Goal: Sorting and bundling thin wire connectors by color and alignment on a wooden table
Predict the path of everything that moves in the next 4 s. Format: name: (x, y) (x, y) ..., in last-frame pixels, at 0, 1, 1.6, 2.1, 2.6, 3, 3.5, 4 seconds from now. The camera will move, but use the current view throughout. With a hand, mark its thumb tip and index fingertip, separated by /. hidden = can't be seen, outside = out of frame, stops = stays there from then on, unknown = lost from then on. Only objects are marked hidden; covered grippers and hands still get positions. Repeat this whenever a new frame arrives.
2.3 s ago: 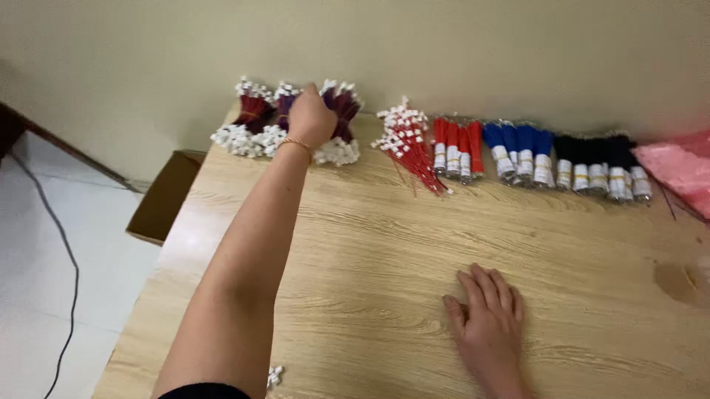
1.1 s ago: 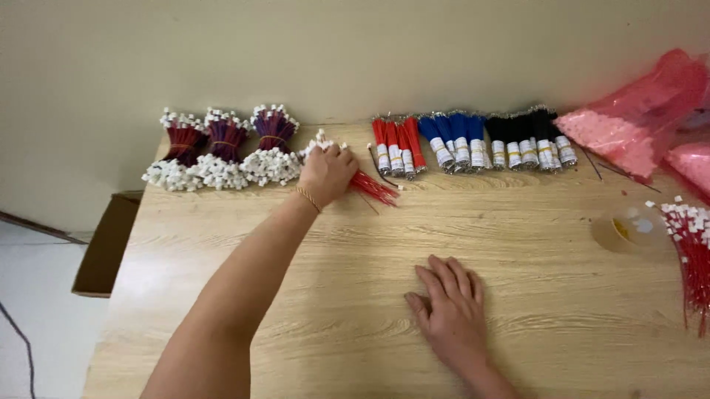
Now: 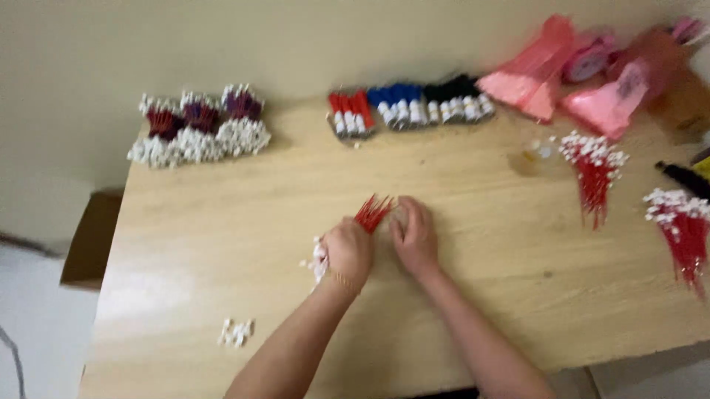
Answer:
bunch of red wires with white connectors: (353, 231) (350, 244) stops
bundle of blue wires: (414, 105) (414, 105) (414, 105) (414, 105) (414, 105) (414, 105) (415, 93) (376, 190)
white paper wrapper: (416, 112) (416, 112) (416, 112) (416, 112) (416, 112) (416, 112) (410, 139) (399, 188)
right hand: (391, 222)/(400, 201) (377, 262)/(385, 243) (377, 264)/(379, 249) (378, 266)/(382, 244) (382, 257)/(383, 240) (418, 156)/(416, 150) (381, 94)/(403, 104) (401, 198)/(400, 181)

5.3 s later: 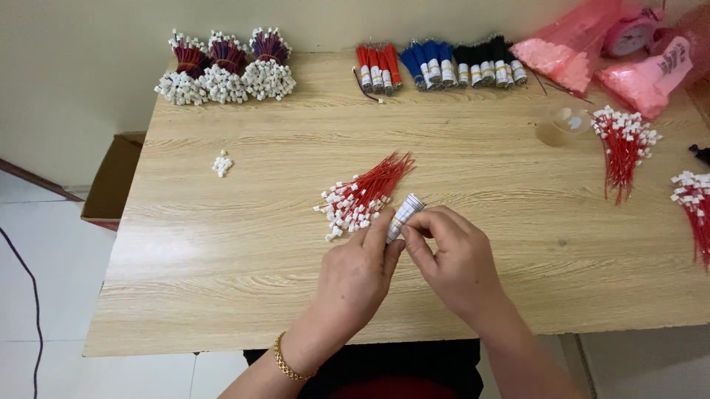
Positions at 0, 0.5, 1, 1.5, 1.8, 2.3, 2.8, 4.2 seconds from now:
bundle of blue wires: (397, 224) (389, 221) (391, 242) (362, 222) (365, 252) (373, 260) (370, 238) (396, 285)
white paper wrapper: (405, 215) (397, 209) (403, 235) (369, 210) (375, 244) (384, 253) (376, 224) (496, 229)
thin rubber band: (401, 222) (404, 216) (421, 224) (369, 246) (384, 227) (405, 199) (554, 129) hidden
left hand: (401, 244)/(391, 209) (393, 232)/(388, 207) (390, 254)/(389, 230) (361, 232)/(362, 235) (365, 262)/(377, 252) (374, 269)/(374, 257) (369, 244)/(386, 237) (382, 304)/(390, 277)
right hand: (406, 229)/(409, 230) (414, 231)/(414, 239) (423, 199)/(424, 214) (380, 250)/(378, 245) (405, 231)/(403, 224) (414, 211)/(404, 203) (546, 129)/(554, 128) (501, 233)/(494, 226)

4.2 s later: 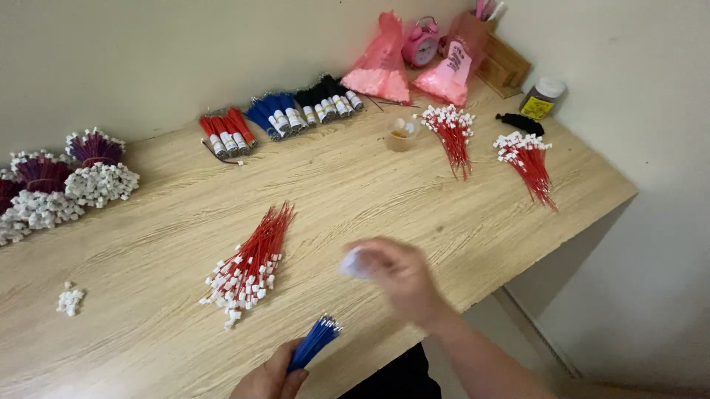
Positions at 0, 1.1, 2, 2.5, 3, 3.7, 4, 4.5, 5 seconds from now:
bunch of red wires with white connectors: (251, 264) (251, 264) (246, 244) (241, 243) (238, 245) (236, 238) (216, 245) (212, 252) (212, 252)
bundle of blue wires: (312, 345) (325, 342) (374, 213) (381, 216) (384, 218) (378, 219) stops
small handful of blue wires: hidden hidden hidden (382, 190) (397, 181) (343, 257) (318, 280) (304, 285) (280, 319)
single red wire with white connector: hidden hidden hidden hidden hidden hidden hidden (249, 279) (256, 331)
left hand: (304, 373)/(303, 340) (304, 396)/(274, 314) (226, 284)/(200, 239) (283, 285)/(284, 268) (398, 252)/(391, 212) (249, 265)/(256, 254) (232, 275)/(233, 264) (251, 289)/(250, 282) (255, 331)/(256, 323)
right hand: (359, 266)/(351, 262) (346, 344)/(346, 346) (373, 220)/(375, 207) (387, 195)/(389, 192) (401, 185)/(399, 181) (341, 264)/(336, 264) (317, 287)/(313, 290) (293, 295)/(297, 297) (268, 325)/(269, 322)

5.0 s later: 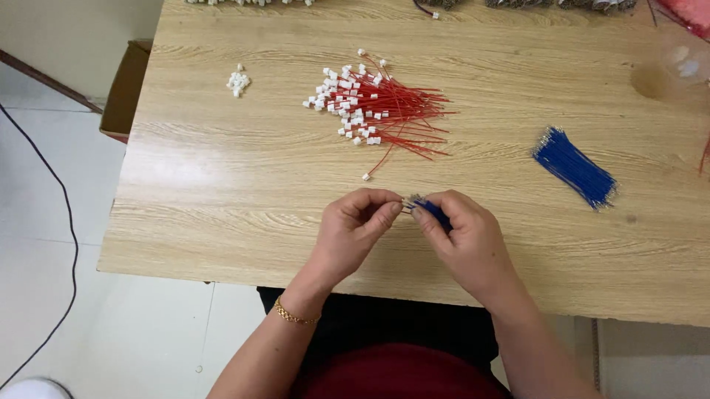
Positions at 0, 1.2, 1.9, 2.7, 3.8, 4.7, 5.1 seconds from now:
small handful of blue wires: (430, 211) (428, 213) (418, 200) (433, 191) (423, 200) (419, 203) (408, 210)
single red wire with white connector: (404, 207) (398, 215) (397, 209) (407, 226) stops
single red wire with white connector: hidden hidden hidden (379, 175) (398, 203) (396, 206) (393, 208)
left hand: (397, 205)/(399, 198) (386, 203)/(400, 204) (383, 203)/(388, 202) (371, 188)/(372, 178) (381, 191)/(395, 189) (382, 197)/(394, 194) (383, 205)/(392, 201)
right hand: (416, 209)/(417, 206) (408, 216)/(416, 214) (407, 200)/(410, 200) (420, 196)/(419, 195) (407, 204)/(414, 203) (404, 207)/(414, 210) (398, 214)/(405, 214)

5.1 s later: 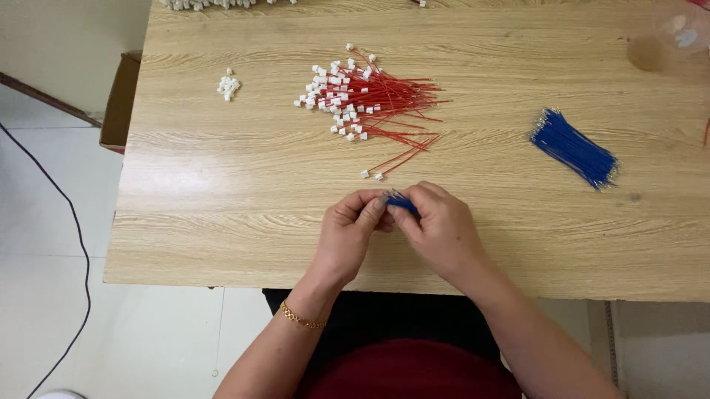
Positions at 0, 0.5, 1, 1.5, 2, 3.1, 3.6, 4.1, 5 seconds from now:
small handful of blue wires: (403, 204) (452, 161) (426, 181) (415, 190) (422, 188) (408, 195) (446, 167) (418, 172) (419, 187)
single red wire with white connector: (386, 203) (396, 209) (401, 214) stops
single red wire with white connector: (405, 160) (405, 160) (386, 169) (391, 194) (393, 194) (389, 198) (399, 209) stops
single red wire with white connector: (392, 161) (392, 161) (392, 161) (392, 161) (392, 161) (392, 161) (376, 156) (373, 167) (385, 193)
left hand: (378, 201)/(387, 196) (368, 195)/(368, 189) (379, 178)/(378, 170) (386, 193)/(389, 189) (380, 190)/(388, 189) (385, 195)/(393, 192) (365, 175)/(357, 160) (372, 177)/(372, 166) (381, 190)/(385, 177)
right hand: (393, 209)/(400, 208) (439, 161)/(435, 171) (417, 181)/(417, 187) (402, 193)/(405, 193) (402, 195)/(406, 192) (396, 199)/(402, 199) (433, 159)/(419, 161) (413, 176)/(409, 179) (406, 186)/(409, 184)

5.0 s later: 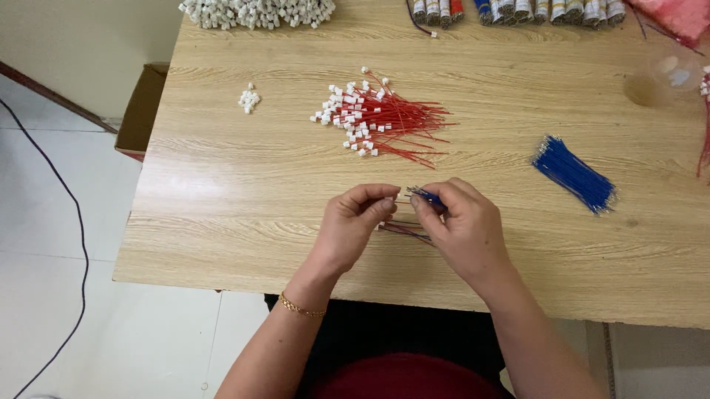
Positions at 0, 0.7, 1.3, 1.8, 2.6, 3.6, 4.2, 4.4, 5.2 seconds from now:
small handful of blue wires: (429, 199) (427, 201) (445, 178) (477, 168) (451, 185) (433, 197) (430, 199) (429, 198) (422, 199)
single red wire with white connector: hidden hidden hidden hidden (351, 131) (403, 201) stops
left hand: (391, 202)/(395, 191) (389, 206)/(393, 195) (378, 202)/(382, 190) (363, 152)/(351, 132) (339, 138)/(345, 133) (395, 199)/(401, 193) (390, 199)/(395, 188) stops
right hand: (417, 198)/(419, 197) (413, 204)/(416, 204) (436, 181)/(429, 189) (471, 171)/(467, 170) (433, 185)/(435, 184) (415, 203)/(417, 199) stops

